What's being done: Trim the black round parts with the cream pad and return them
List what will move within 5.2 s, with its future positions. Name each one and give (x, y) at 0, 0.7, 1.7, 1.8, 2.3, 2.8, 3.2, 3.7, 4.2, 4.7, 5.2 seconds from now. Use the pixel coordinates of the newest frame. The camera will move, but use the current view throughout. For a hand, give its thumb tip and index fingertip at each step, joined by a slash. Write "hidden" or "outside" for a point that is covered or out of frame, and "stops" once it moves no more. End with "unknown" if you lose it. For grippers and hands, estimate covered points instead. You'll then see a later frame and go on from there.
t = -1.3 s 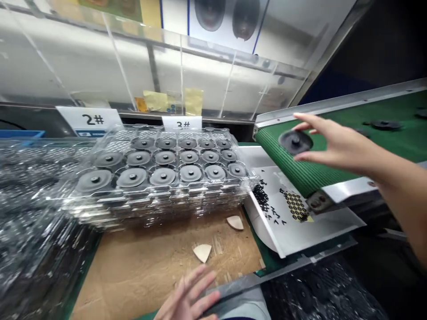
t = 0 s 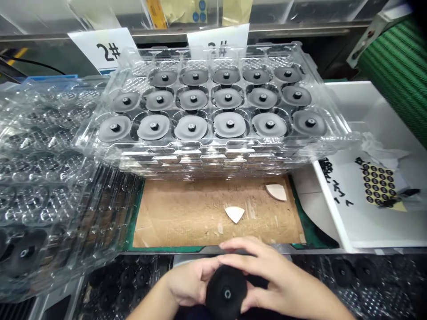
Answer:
black round plastic part: (227, 293) (190, 226) (225, 269) (225, 268) (217, 259) (203, 223) (199, 225) (196, 229) (199, 239) (214, 251) (208, 255)
cream wedge-shaped pad: (235, 213) (228, 221) (252, 283) (255, 278) (242, 258) (245, 215) (216, 242) (215, 249) (225, 240) (234, 232) (237, 257)
left hand: (211, 291)/(247, 268) (171, 232)/(184, 209) (211, 304)/(220, 234) (211, 305)/(220, 234) (206, 283)/(208, 226) (194, 231)/(192, 208) (201, 238)/(187, 207) (200, 252)/(182, 212) (199, 258)/(185, 215) (194, 269)/(205, 222) (196, 279)/(204, 222)
right hand: (239, 311)/(217, 259) (228, 226)/(224, 219) (256, 289)/(237, 281) (261, 290)/(242, 274) (248, 254)/(234, 246) (241, 222)/(244, 213) (226, 244)/(211, 235) (224, 245)/(208, 238) (232, 243)/(216, 236) (241, 253)/(221, 246) (244, 257)/(225, 252)

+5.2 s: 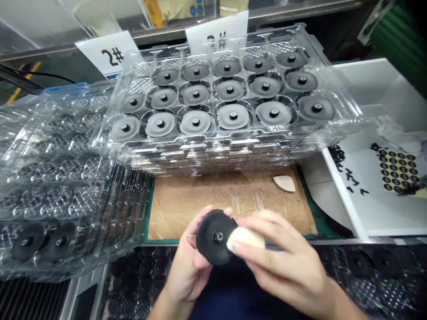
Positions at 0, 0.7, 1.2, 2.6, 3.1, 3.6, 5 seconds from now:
black round plastic part: (218, 237) (214, 224) (212, 229) (226, 219) (243, 261) (238, 264) (233, 240)
cream wedge-shaped pad: (246, 240) (238, 229) (231, 241) (258, 207) (249, 228) (257, 228) (233, 214)
left hand: (207, 257)/(212, 209) (219, 251)/(196, 210) (217, 261)/(193, 216) (210, 217)/(230, 203) (235, 252)/(263, 251) (231, 258)/(262, 253) (221, 246)/(233, 214)
right hand: (252, 240)/(233, 235) (242, 246)/(226, 236) (238, 248)/(222, 238) (257, 211)/(258, 205) (259, 242)/(233, 251) (261, 240)/(234, 254) (255, 230)/(231, 232)

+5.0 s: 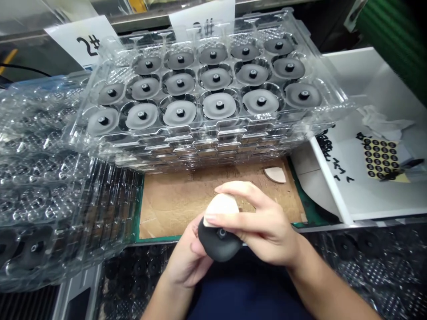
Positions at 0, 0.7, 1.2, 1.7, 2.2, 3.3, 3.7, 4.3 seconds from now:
black round plastic part: (221, 236) (198, 223) (188, 209) (193, 206) (194, 203) (214, 226) (219, 224) (229, 236)
cream wedge-shaped pad: (221, 209) (219, 203) (217, 197) (213, 219) (240, 217) (209, 216) (241, 230) (210, 216)
left hand: (208, 242)/(222, 210) (188, 240)/(192, 196) (187, 228)/(174, 195) (192, 214)/(181, 190) (181, 213)/(184, 189) (214, 227)/(213, 203) (215, 235)/(214, 201) (233, 229)/(238, 227)
right hand: (243, 224)/(218, 227) (226, 218)/(206, 209) (217, 225)/(200, 211) (219, 224)/(206, 209) (238, 205)/(232, 209) (214, 223)/(199, 221) (245, 231)/(229, 230) (228, 226)/(206, 239)

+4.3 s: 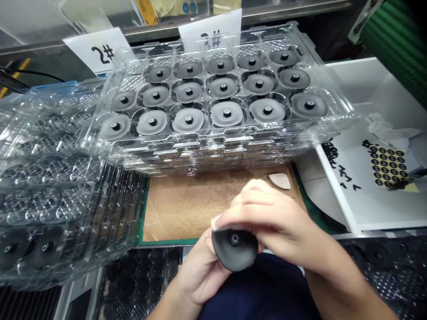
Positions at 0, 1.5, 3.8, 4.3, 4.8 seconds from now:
black round plastic part: (235, 243) (216, 225) (228, 274) (224, 243) (215, 228)
cream wedge-shaped pad: (217, 222) (224, 245) (219, 259) (229, 229) (255, 227)
left hand: (239, 235)/(243, 234) (224, 235)/(214, 205) (234, 252)/(249, 249) (213, 265)/(228, 218) (198, 242)/(208, 205)
right hand: (235, 233)/(213, 246) (224, 231)/(208, 228) (233, 264)/(220, 270) (246, 244)/(225, 235) (259, 222)/(247, 212)

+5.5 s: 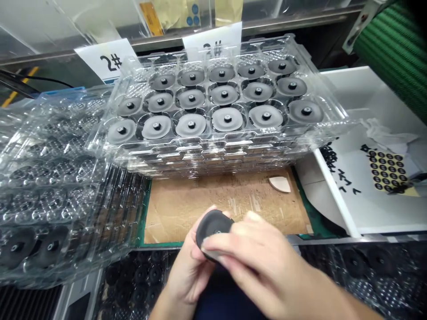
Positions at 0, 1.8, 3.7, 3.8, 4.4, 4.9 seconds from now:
black round plastic part: (216, 233) (225, 250) (233, 254) (227, 250) (204, 235) (214, 235)
cream wedge-shaped pad: (212, 251) hidden (212, 223) (220, 216) (233, 203) (233, 203)
left hand: (214, 236)/(218, 207) (213, 250)/(229, 218) (222, 257)/(243, 221) unknown
right hand: (224, 249)/(204, 246) (233, 234)/(206, 234) (234, 238)/(210, 233) (231, 231)/(211, 223) (248, 210)/(250, 187) (253, 235)/(250, 228)

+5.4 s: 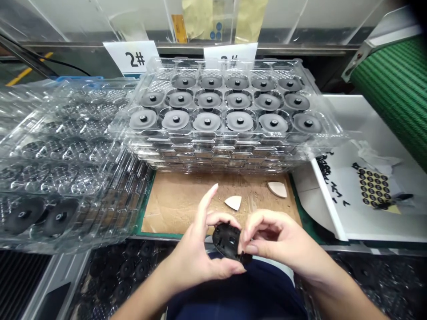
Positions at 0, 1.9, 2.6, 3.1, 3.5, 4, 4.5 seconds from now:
black round plastic part: (231, 244) outside hidden hidden hidden hidden hidden
black round plastic part: hidden hidden outside (338, 198) (233, 227) (207, 198) (203, 194)
right hand: (243, 253)/(244, 243) (255, 226)/(245, 222) outside (338, 218)/(324, 159) (226, 254)/(231, 203) (233, 203)/(233, 196) (235, 200)/(231, 192)

